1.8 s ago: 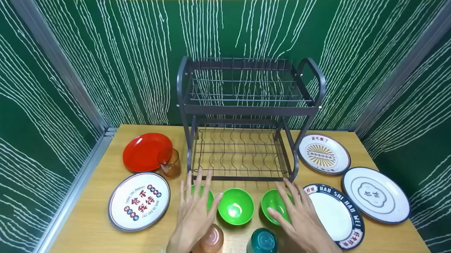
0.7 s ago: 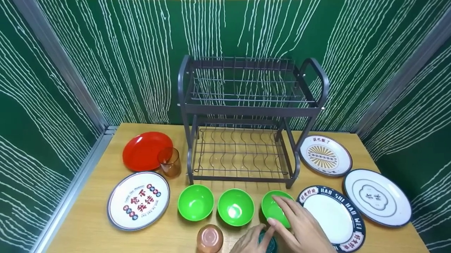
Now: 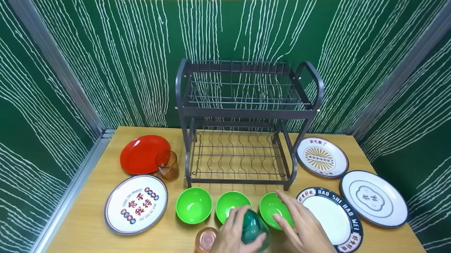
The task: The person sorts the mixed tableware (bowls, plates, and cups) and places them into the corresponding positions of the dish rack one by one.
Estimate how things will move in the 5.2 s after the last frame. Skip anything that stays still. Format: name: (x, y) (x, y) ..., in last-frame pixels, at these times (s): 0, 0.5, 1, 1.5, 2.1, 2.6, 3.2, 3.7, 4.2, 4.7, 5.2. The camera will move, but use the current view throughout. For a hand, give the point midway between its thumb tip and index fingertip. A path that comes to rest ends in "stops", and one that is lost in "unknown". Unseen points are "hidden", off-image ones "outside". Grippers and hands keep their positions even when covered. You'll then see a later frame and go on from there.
teal translucent cup: (254, 229) (249, 219) (256, 229) (255, 225) (261, 197) (265, 176) (262, 144) (262, 129) stops
left hand: (269, 219) (259, 207) (274, 224) (270, 217) (251, 204) (238, 212) (229, 221) (230, 230) (233, 234) stops
right hand: (284, 201) (271, 217) (262, 226) (259, 223) (265, 195) (270, 171) (270, 138) (272, 119) (275, 114) (275, 119) (273, 122)

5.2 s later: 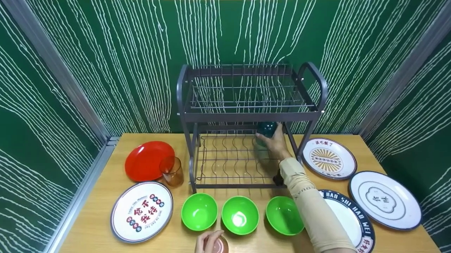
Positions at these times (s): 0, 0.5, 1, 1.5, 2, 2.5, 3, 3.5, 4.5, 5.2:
pink translucent cup: (219, 245) (219, 245) (219, 246) (218, 242) (214, 223) (222, 208) (230, 198) (240, 196) (236, 189) (240, 160)
left hand: (240, 241) (239, 240) (238, 240) (235, 232) (234, 213) (238, 196) (246, 186) (258, 184) (249, 182) (224, 184)
right hand: (277, 124) (280, 120) (280, 112) (275, 122) (269, 139) (264, 166) (256, 186) (248, 193) (241, 186) (246, 158)

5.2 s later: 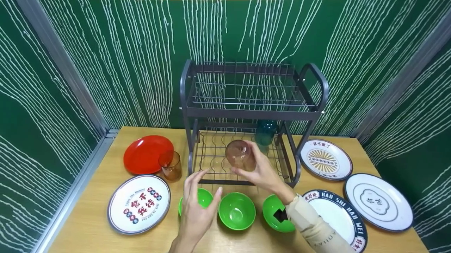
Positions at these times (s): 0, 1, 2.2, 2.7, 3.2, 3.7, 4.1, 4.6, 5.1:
pink translucent cup: (240, 156) (244, 131) (241, 130) (240, 130) stops
left hand: (223, 179) (194, 186) (179, 169) (177, 165) (179, 159) (180, 156) (181, 157) (179, 157) (176, 159)
right hand: (245, 155) (251, 125) (248, 126) (247, 125) (246, 127) (247, 125) (246, 119) stops

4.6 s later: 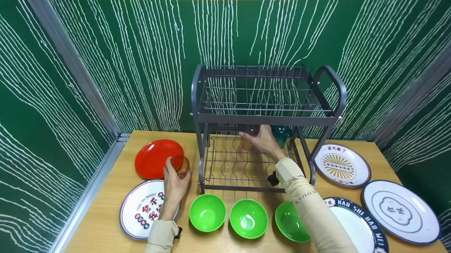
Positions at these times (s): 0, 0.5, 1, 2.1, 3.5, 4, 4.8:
amber translucent cup: (180, 167) (175, 171) (189, 182) (248, 192) (272, 196) (266, 194) (258, 181)
left hand: (190, 162) (186, 165) (202, 174) (264, 186) (276, 202) (275, 202) (257, 190)
right hand: (257, 121) (258, 124) (254, 147) (260, 199) (289, 189) (278, 186) (267, 176)

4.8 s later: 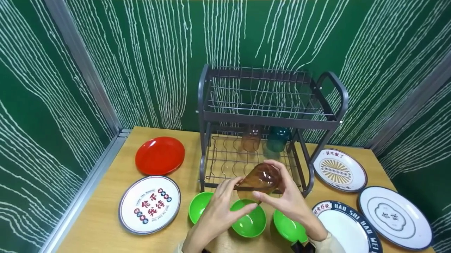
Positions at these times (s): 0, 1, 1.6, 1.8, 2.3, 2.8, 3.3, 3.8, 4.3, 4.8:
amber translucent cup: (259, 180) (246, 153) (237, 139) (234, 138) (230, 136) (227, 136) stops
left hand: (258, 189) (211, 195) (204, 205) (201, 208) (204, 211) (206, 211) (205, 211) (206, 210) (203, 211) (200, 211)
right hand: (268, 175) (255, 146) (246, 131) (245, 127) (240, 123) (237, 123) (231, 123) stops

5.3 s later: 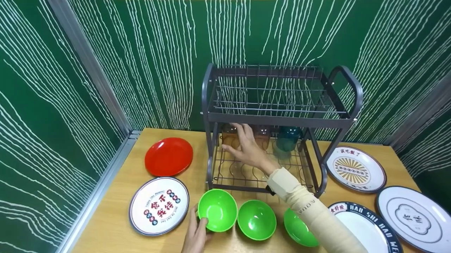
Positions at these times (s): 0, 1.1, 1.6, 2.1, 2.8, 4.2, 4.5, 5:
green plastic bowl: (217, 210) (225, 189) (227, 185) (235, 184) (239, 179) (233, 158) (232, 159) (229, 161)
left hand: (213, 208) (220, 188) (228, 184) (234, 183) (235, 176) (254, 207) (258, 212) (255, 214)
right hand: (235, 133) (234, 192) (232, 197) (240, 195) (245, 181) (244, 148) (242, 149) (238, 151)

